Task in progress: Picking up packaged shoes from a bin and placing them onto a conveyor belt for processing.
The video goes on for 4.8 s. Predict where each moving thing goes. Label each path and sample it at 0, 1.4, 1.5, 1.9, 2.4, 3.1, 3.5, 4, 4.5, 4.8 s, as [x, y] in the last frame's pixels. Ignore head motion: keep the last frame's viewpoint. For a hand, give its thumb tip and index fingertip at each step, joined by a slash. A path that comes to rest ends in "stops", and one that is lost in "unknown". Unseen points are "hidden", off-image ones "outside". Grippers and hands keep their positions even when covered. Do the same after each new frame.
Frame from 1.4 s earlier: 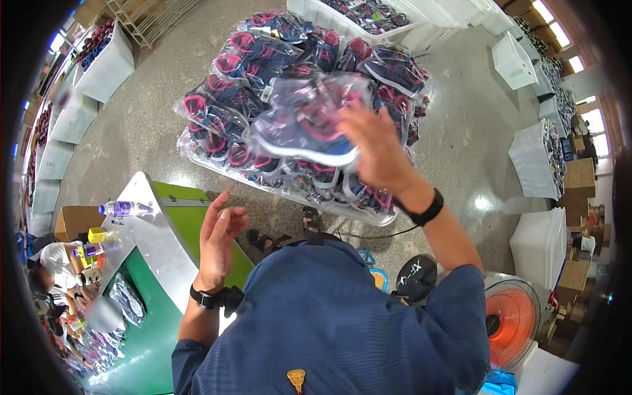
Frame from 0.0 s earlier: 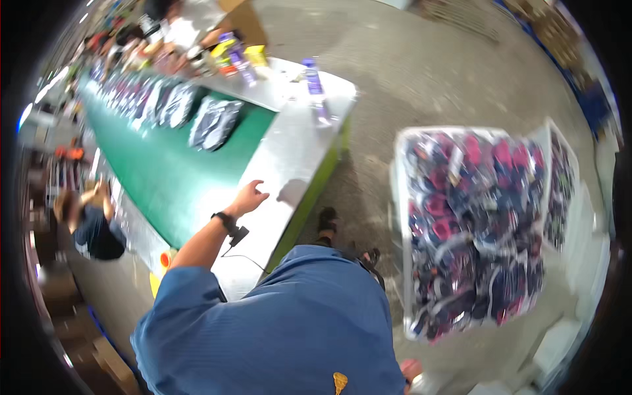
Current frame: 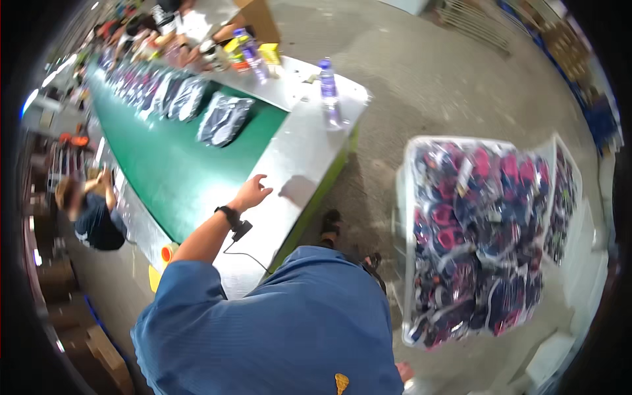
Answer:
bagged navy and pink shoes: [224, 118] [238, 147] [240, 143] [269, 139] [432, 248] [463, 302] [469, 310] stops
bagged navy and pink shoes: [188, 98] [188, 98] [188, 98] [188, 98] [188, 98] [188, 98] [188, 98] [188, 98] [188, 98] [203, 100]
left hand: [271, 190]/[264, 176] [230, 156]/[247, 153] [228, 155]/[244, 154] [237, 147]/[264, 141] [407, 244]/[415, 239] [355, 235]/[357, 224] [307, 228]/[305, 220] [243, 204]/[242, 198] [208, 140]/[198, 136] [212, 100]/[199, 85]
right hand: [401, 362]/[401, 364] [392, 279]/[398, 274] [396, 271]/[400, 266] [399, 258]/[407, 247] [396, 283]/[441, 269] [440, 328]/[463, 325] [453, 321]/[468, 319] [407, 282]/[416, 270] [396, 262]/[402, 251] [389, 266]/[394, 256]

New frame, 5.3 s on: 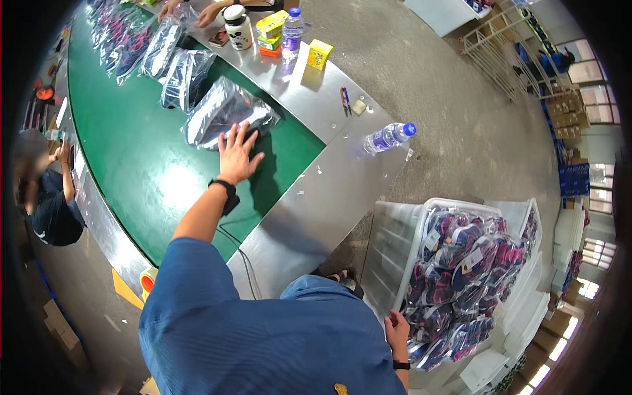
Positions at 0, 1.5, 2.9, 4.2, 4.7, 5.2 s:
bagged navy and pink shoes: [227, 114] [486, 291] [499, 300] stops
bagged navy and pink shoes: [186, 79] [186, 79] [186, 79] [203, 84] [221, 103] [243, 162]
left hand: [260, 155]/[255, 130] [460, 287]/[458, 285] [320, 277]/[314, 262] [195, 106]/[188, 100] [209, 108]/[199, 103] [214, 176]/[211, 159]
right hand: [388, 319]/[391, 312] [455, 322]/[488, 313] [489, 307]/[501, 308] [400, 331]/[410, 324] [392, 331]/[400, 326] [378, 321]/[384, 315]

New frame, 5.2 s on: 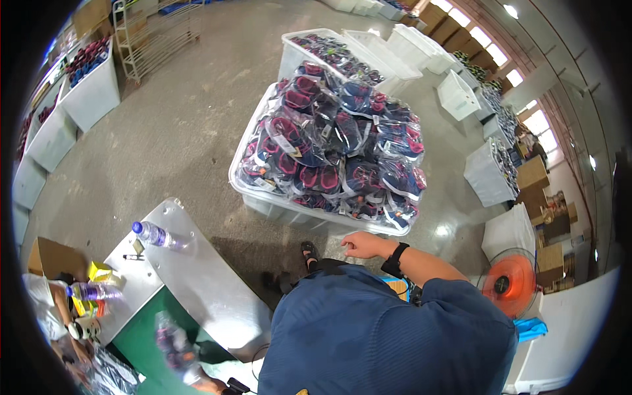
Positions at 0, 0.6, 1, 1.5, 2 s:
bagged navy and pink shoes: [178, 348] [214, 320] [253, 248] [382, 145] [380, 116]
left hand: [195, 368]/[182, 366] [210, 331]/[197, 342] [228, 265]/[239, 253] [311, 211]/[287, 194] [282, 264]/[260, 260]
right hand: [346, 255]/[343, 244] [327, 233]/[320, 224] [309, 264]/[288, 243] [370, 193]/[365, 165] [388, 146]/[384, 127]

